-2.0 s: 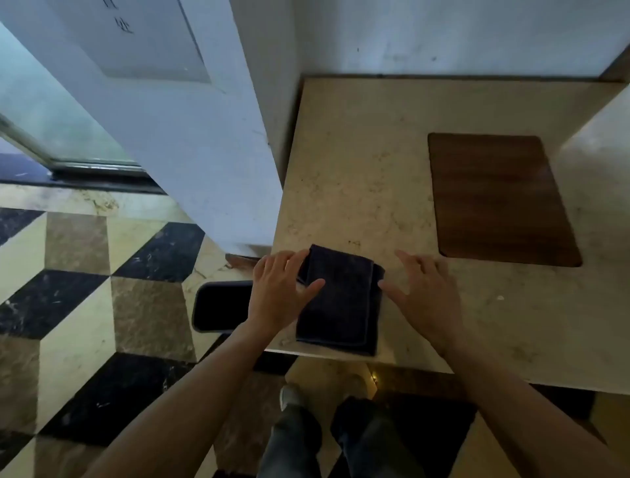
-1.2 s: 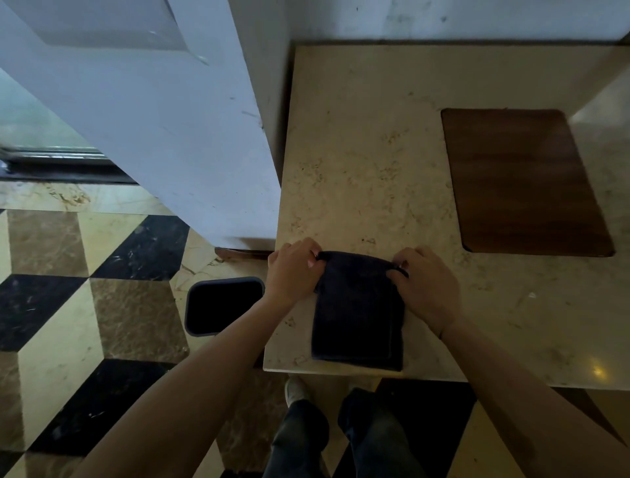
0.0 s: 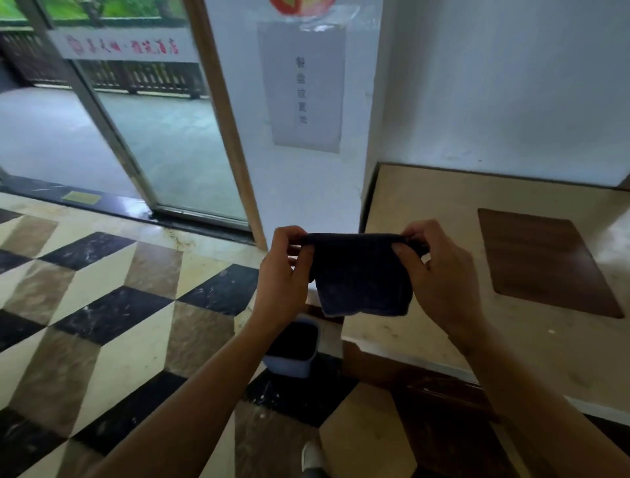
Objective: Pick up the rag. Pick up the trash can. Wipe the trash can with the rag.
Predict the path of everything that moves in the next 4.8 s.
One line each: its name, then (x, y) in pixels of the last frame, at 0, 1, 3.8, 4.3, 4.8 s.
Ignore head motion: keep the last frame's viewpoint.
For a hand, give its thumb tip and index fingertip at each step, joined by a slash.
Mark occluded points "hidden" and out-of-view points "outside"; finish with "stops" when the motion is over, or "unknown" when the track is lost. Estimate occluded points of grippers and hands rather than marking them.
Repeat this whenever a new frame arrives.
dark blue rag: (360, 272) (227, 286) (268, 395) (277, 376) (293, 397)
gray plastic trash can: (292, 348) (292, 348) (268, 392) stops
left hand: (306, 245)/(307, 234) (199, 274)/(197, 267) (262, 391)/(261, 397) (254, 389)/(253, 396) (252, 391)/(253, 399)
right hand: (400, 243)/(403, 236) (260, 266)/(263, 260) (272, 398)/(278, 380) (276, 377)/(283, 364) (290, 398)/(298, 389)

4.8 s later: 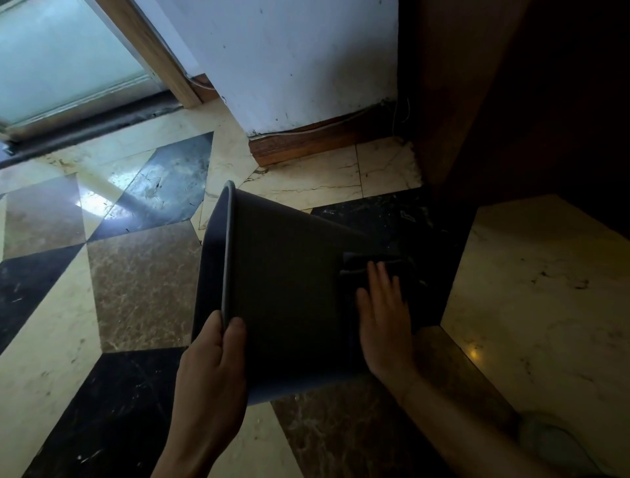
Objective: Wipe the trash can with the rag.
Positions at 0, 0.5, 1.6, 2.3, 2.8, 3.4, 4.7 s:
dark blue rag: (369, 281) (291, 242) (389, 275) (395, 273) (214, 302) (337, 243) (373, 248)
gray plastic trash can: (295, 296) (291, 307) (286, 288) (278, 307) (319, 296) (291, 298) (289, 322)
left hand: (239, 312)/(254, 333) (239, 322)/(251, 342) (232, 164)/(232, 183) (153, 287)/(184, 327) (213, 302)/(242, 341) (200, 292)/(224, 327) (193, 326)/(215, 336)
right hand: (362, 285)/(371, 259) (273, 252)/(276, 218) (397, 257)/(396, 254) (403, 249)/(401, 241) (231, 281)/(214, 238) (336, 223)/(337, 210) (378, 232)/(382, 226)

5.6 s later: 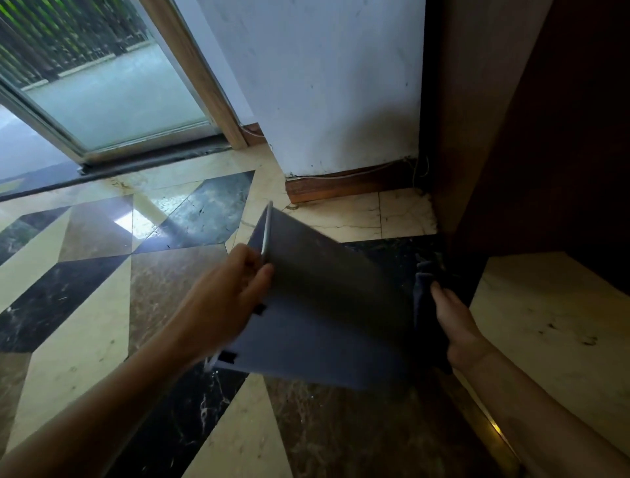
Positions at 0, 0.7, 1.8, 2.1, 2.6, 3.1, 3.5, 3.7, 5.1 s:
dark blue rag: (425, 310) (388, 286) (381, 266) (342, 294) (354, 289) (411, 276) (410, 270) (415, 277) (313, 259)
gray plastic trash can: (320, 310) (331, 306) (332, 305) (332, 311) (324, 318) (337, 311) (332, 323) (328, 313) (343, 301)
left hand: (272, 269)/(270, 276) (278, 287)/(286, 312) (284, 313)/(296, 331) (295, 309)/(304, 331) (277, 325)/(284, 352) (291, 319)/(294, 339) (280, 210)/(278, 227) (284, 209)/(278, 217) (291, 263)/(307, 279)
right hand: (431, 279)/(428, 282) (399, 271)/(394, 262) (385, 260)/(396, 249) (345, 303)/(345, 281) (360, 293)/(364, 271) (417, 265)/(422, 263) (416, 263)/(422, 263) (422, 273)/(428, 273) (328, 245)/(314, 223)

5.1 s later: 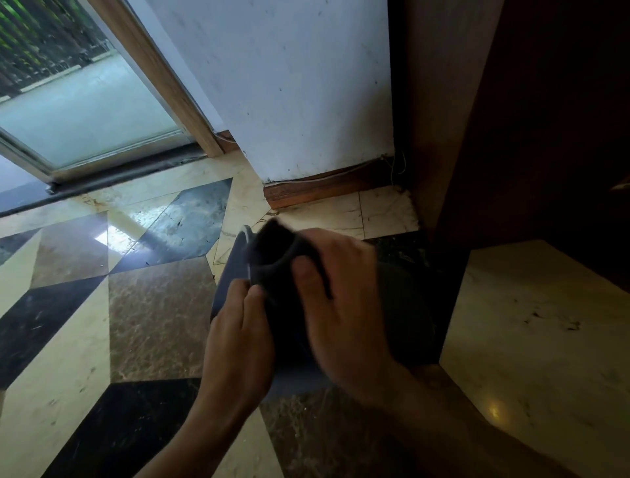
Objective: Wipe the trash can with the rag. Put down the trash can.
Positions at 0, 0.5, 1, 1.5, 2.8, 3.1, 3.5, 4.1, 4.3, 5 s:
dark blue rag: (282, 276) (309, 269) (400, 278) (289, 294) (400, 296) (396, 300) (390, 314) (373, 247) (369, 245) (415, 263)
gray plastic trash can: (320, 315) (310, 308) (317, 306) (318, 312) (290, 310) (296, 312) (287, 302) (284, 298) (285, 300) (297, 296)
left hand: (261, 281)/(280, 296) (250, 280)/(265, 303) (255, 275)/(271, 292) (255, 295)/(274, 321) (231, 211)/(229, 230) (244, 269)/(244, 289) (232, 284)/(235, 291) (188, 264)/(178, 235) (192, 288)/(183, 258) (211, 296)/(214, 296)
right hand: (296, 260)/(282, 236) (320, 258)/(317, 231) (404, 259)/(405, 252) (308, 283)/(295, 257) (410, 271)/(401, 282) (406, 278)/(400, 286) (396, 281)/(389, 296) (328, 209)/(340, 232) (327, 191)/(339, 224) (364, 225)/(381, 239)

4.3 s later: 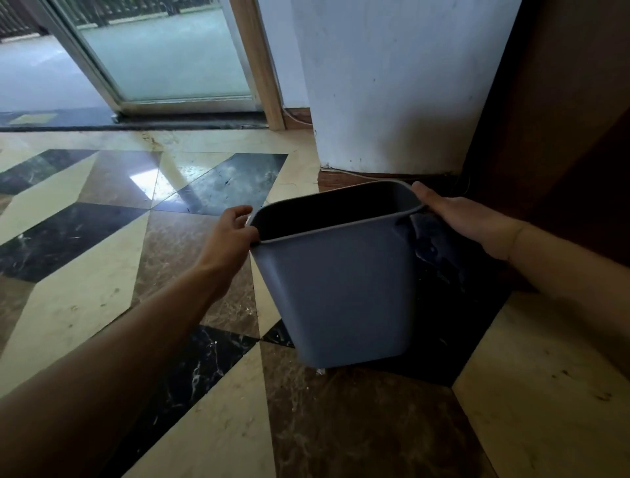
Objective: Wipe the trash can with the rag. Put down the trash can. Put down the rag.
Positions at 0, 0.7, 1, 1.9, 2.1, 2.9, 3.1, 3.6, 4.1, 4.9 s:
dark blue rag: (435, 248) (478, 278) (464, 241) (465, 218) (475, 215) outside hidden hidden hidden hidden
gray plastic trash can: (337, 276) (349, 276) (371, 222) (380, 197) (374, 190) stops
left hand: (255, 237)/(252, 208) (268, 250)/(270, 252) (295, 214)/(294, 209) (314, 182)/(304, 176) (312, 165)/(303, 166) outside unknown
right hand: (412, 184)/(407, 221) (437, 228)/(448, 246) (456, 194)/(463, 209) (468, 164)/(473, 180) (494, 157)/(487, 173) outside unknown

